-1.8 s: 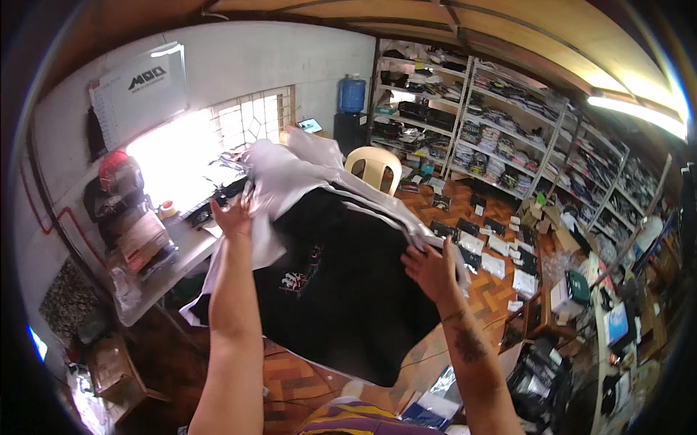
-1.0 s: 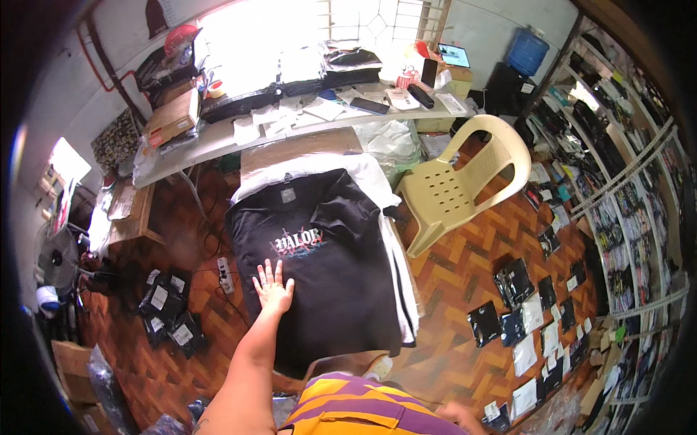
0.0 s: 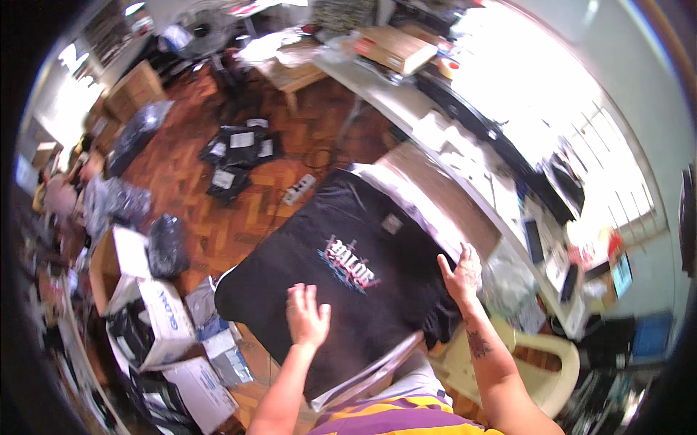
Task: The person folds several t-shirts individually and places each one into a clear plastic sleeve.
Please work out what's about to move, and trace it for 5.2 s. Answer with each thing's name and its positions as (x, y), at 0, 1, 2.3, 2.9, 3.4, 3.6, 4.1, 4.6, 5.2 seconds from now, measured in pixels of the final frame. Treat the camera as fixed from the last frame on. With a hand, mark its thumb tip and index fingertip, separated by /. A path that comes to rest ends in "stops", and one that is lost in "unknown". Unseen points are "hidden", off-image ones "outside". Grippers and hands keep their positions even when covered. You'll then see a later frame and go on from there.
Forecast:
black VALOR t-shirt: (332, 283) (332, 283) (332, 283) (348, 264) (368, 277) (367, 283) (383, 285) (376, 296) (324, 239)
left hand: (328, 311)/(317, 292) (287, 343)/(268, 341) (442, 221)/(441, 217) (503, 286)/(501, 278) (363, 304)/(353, 301) (261, 346)/(248, 354) (283, 308)/(270, 317) (227, 368)/(214, 361) (199, 399)/(185, 383)
right hand: (443, 258)/(465, 243) (459, 236)/(455, 219) (436, 207)/(434, 209) (427, 195)/(422, 198) (417, 187)/(420, 182) (457, 181)/(454, 185) (474, 188)/(472, 190) (472, 137)/(457, 133) (499, 114)/(491, 103)

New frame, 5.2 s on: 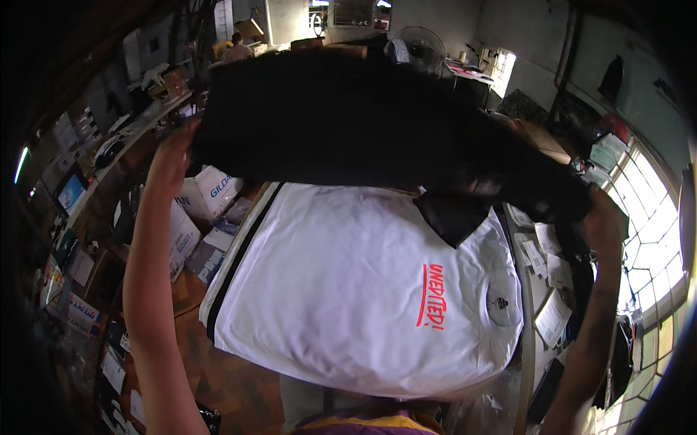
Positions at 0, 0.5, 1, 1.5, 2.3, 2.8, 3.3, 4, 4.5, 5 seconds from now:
black VALOR t-shirt: (370, 125) (367, 275) (393, 288) (401, 289) (365, 283) (374, 305) (361, 304) (346, 296) (359, 296) (391, 313)
left hand: (185, 130)/(194, 123) (211, 281)/(210, 272) (350, 269)/(348, 255) (411, 257)/(397, 243) (290, 215)/(301, 204) (226, 265)/(236, 254) (448, 315)/(447, 290) (228, 253)/(214, 247) (237, 265)/(222, 266) (314, 269)/(307, 245)
right hand: (594, 196)/(590, 186) (503, 336)/(505, 339) (471, 291)/(479, 275) (461, 257)/(473, 253) (477, 218)/(476, 222) (517, 294)/(514, 290) (488, 311)/(502, 295) (444, 310)/(457, 286) (394, 305)/(396, 289) (325, 285)/(331, 279)

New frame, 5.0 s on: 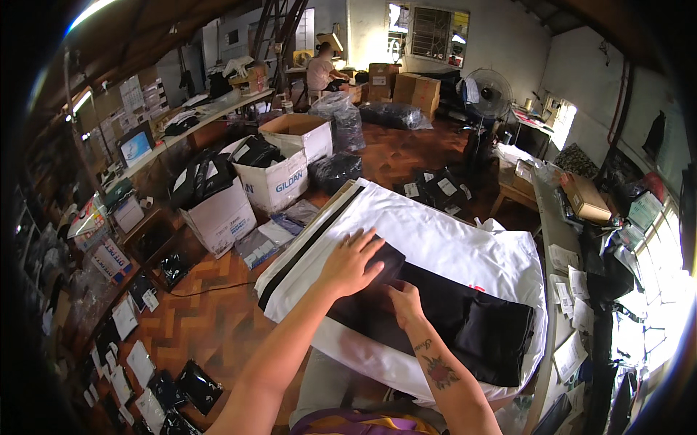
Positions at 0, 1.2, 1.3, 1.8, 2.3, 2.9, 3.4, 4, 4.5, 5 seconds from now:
black VALOR t-shirt: (436, 321) (437, 320) (440, 317) (439, 306) (454, 320) (457, 324) (454, 326) (465, 320) (433, 324) (443, 329)
left hand: (383, 265)/(382, 244) (479, 269)/(493, 260) (463, 237)/(479, 224) (425, 214)/(425, 217) (443, 263)/(435, 254) (410, 337)/(430, 313) (447, 312)/(447, 279) (392, 341)/(410, 325) (394, 287)/(395, 286) (472, 294)/(472, 292)
right hand: (384, 285)/(388, 282) (483, 282)/(460, 281) (468, 290)/(453, 287) (443, 293)/(443, 277) (494, 327)/(498, 317) (498, 336)/(516, 317) (470, 341)/(484, 318) (514, 345)/(521, 334) (564, 290)/(569, 280) unknown

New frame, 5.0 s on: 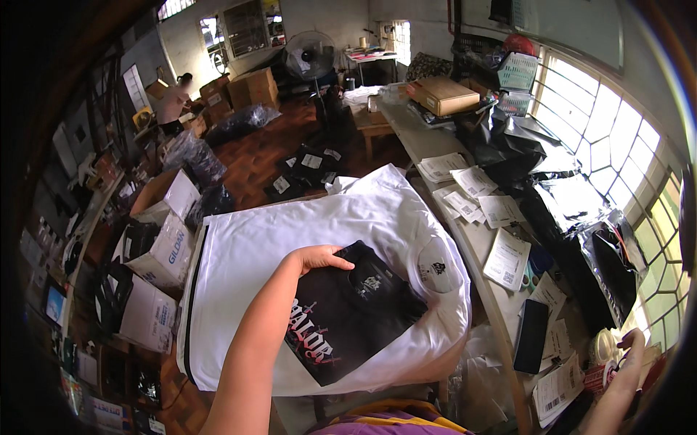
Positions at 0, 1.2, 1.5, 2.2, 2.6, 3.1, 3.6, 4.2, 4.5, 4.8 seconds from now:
black VALOR t-shirt: (348, 313) (186, 292) (186, 292) (225, 320) (225, 321) (225, 323) (212, 304) (266, 353) (271, 332) (276, 320)
clear plastic sleeve: hidden (530, 234) (347, 295) (347, 289) (300, 274) (343, 285) (329, 283) (312, 287) (294, 295) (291, 290)
left hand: (350, 267)/(355, 262) (137, 291)/(151, 273) (220, 319)/(200, 287) (278, 341)/(267, 309) unknown
right hand: (623, 334)/(626, 331) (539, 251)/(534, 221) (335, 319)/(338, 291) (362, 264)/(355, 250) (340, 271)/(338, 237) (393, 293)/(362, 289) (314, 262)/(321, 239) (332, 297)/(330, 293) (335, 289)/(332, 282) (352, 303)/(352, 285)

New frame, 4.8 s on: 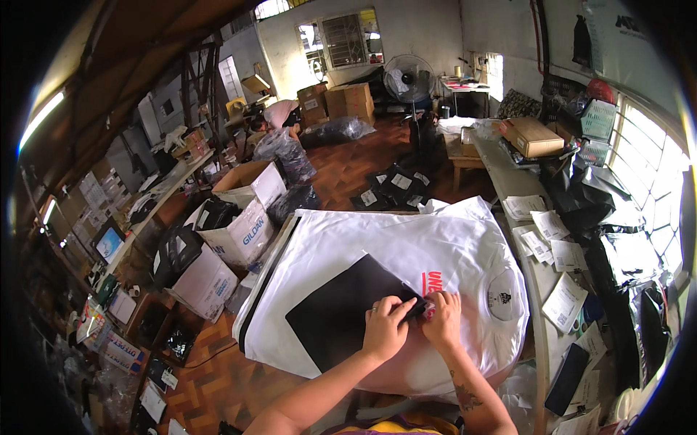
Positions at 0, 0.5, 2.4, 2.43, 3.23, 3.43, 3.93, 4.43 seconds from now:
black VALOR t-shirt: (348, 312) (352, 307) (384, 318) (384, 320) (403, 248) (442, 283) (450, 293) (397, 205)
clear plastic sleeve: (370, 288) (364, 286) (384, 307) (385, 309) (419, 243) (443, 289) (450, 307) (395, 198)
left hand: (406, 319)/(414, 298) (411, 302)/(416, 286) (341, 332)/(339, 316) (342, 332)/(340, 317) (232, 194)/(246, 213) (315, 277)/(322, 294) (389, 330)/(388, 342) (300, 183)/(303, 191)
right hand: (421, 314)/(426, 297) (429, 292)/(428, 286) (424, 323)/(431, 319) (425, 324)/(431, 321) (489, 203)/(483, 225) (497, 290)/(491, 303) (512, 334)/(503, 343) (490, 184)/(483, 194)

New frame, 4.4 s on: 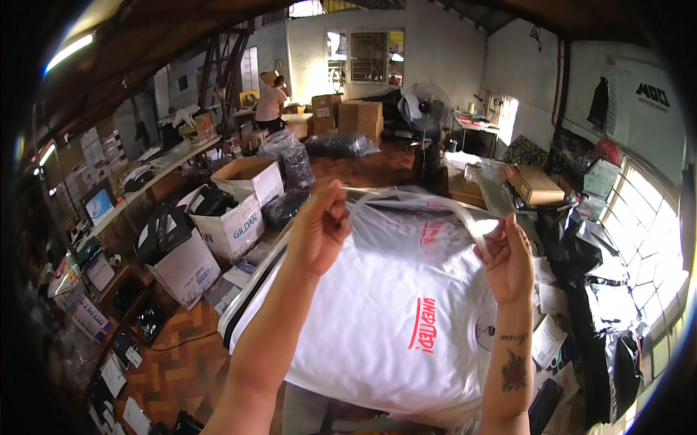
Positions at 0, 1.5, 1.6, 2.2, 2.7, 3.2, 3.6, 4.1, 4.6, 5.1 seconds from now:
black VALOR t-shirt: (412, 231) (379, 319) (379, 319) (372, 341) (336, 351) hidden hidden hidden hidden hidden
clear plastic sleeve: (412, 223) (377, 327) (377, 327) (372, 346) (341, 358) hidden hidden hidden hidden hidden
left hand: (330, 192)/(331, 200) (229, 327)/(225, 325) (270, 350)/(266, 339) (312, 363)/(312, 370) (282, 350)/(282, 340) (140, 327)/(136, 322) (242, 372)/(235, 369) (391, 411)/(414, 374) (345, 328)/(346, 312) (294, 258)/(284, 252)
right hand: (503, 226)/(496, 234) (427, 398)/(428, 391) (438, 395)/(437, 379) (424, 380)/(426, 387) outside/(355, 424) (423, 398)/(424, 388) (489, 331)/(487, 326) (401, 425)/(401, 422) outside (500, 298)/(508, 297)

